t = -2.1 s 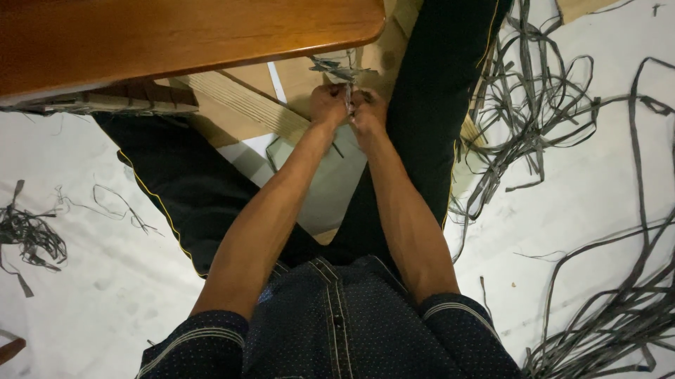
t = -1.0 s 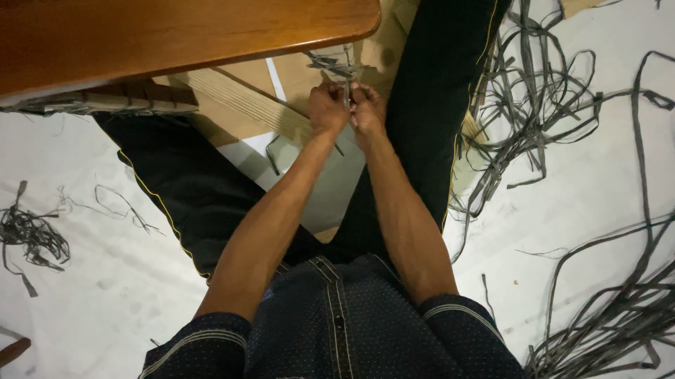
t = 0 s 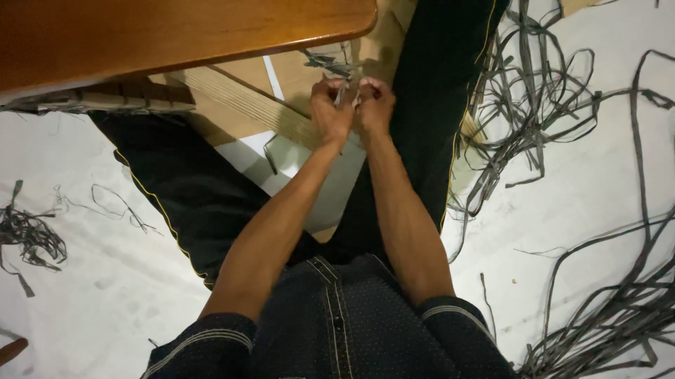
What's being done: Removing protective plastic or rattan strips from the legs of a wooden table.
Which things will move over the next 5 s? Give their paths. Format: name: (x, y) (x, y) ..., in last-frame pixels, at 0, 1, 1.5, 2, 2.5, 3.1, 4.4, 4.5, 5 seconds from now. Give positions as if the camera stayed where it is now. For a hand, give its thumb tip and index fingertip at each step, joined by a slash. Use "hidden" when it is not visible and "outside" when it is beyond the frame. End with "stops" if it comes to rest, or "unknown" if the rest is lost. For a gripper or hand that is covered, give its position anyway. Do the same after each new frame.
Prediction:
short grey plastic strip: hidden hidden hidden hidden (532, 166) (532, 160) (604, 180) (533, 177) (304, 188)
tangled bunch of grey plastic strips: (528, 105) (528, 105) (528, 105) (528, 105) (524, 129) (496, 134) (499, 104) stops
left hand: (351, 86)/(341, 84) (339, 85)/(339, 84) (342, 91)/(334, 85) (239, 145)/(236, 145) (280, 160)/(279, 158) (281, 162)/(279, 160) (286, 166)/(284, 161) (299, 160)/(298, 157) (256, 138)/(285, 148)
right hand: (363, 79)/(361, 81) (347, 93)/(344, 89) (360, 89)/(358, 82) (485, 167)/(500, 159) (532, 176)/(541, 179) (510, 164)/(492, 171) (664, 173)/(650, 172) (575, 173)/(560, 168) (314, 193)/(314, 186)

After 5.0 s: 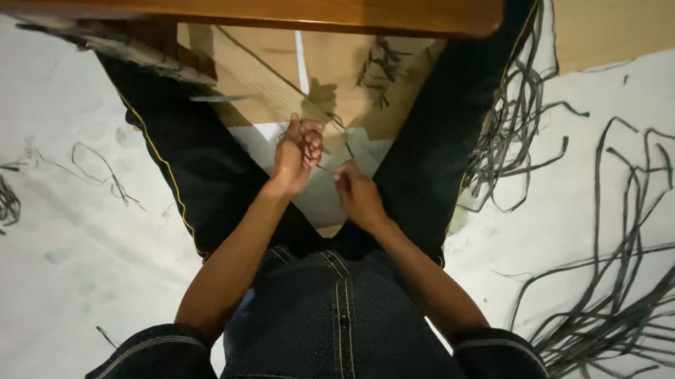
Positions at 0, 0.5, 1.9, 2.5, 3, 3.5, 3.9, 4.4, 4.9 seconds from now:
short grey plastic strip: (329, 172) (345, 149) hidden (371, 93) (345, 93) (369, 103) (374, 99) (371, 98) (364, 98)
left hand: (292, 114)/(318, 130) (344, 132)/(351, 142) (329, 56)/(324, 52) (329, 80)/(325, 75) (328, 111)/(324, 112) (346, 123)/(349, 119) (351, 114)/(346, 114) (354, 99)/(354, 92) (357, 96)/(355, 95)
right hand: (338, 179)/(339, 171) (352, 139)/(351, 134) (369, 49)/(363, 44) (375, 101)/(374, 99) (365, 114)/(359, 111) (359, 114)/(360, 98) (354, 117)/(356, 98) (362, 106)/(364, 99) (369, 101)/(368, 97)

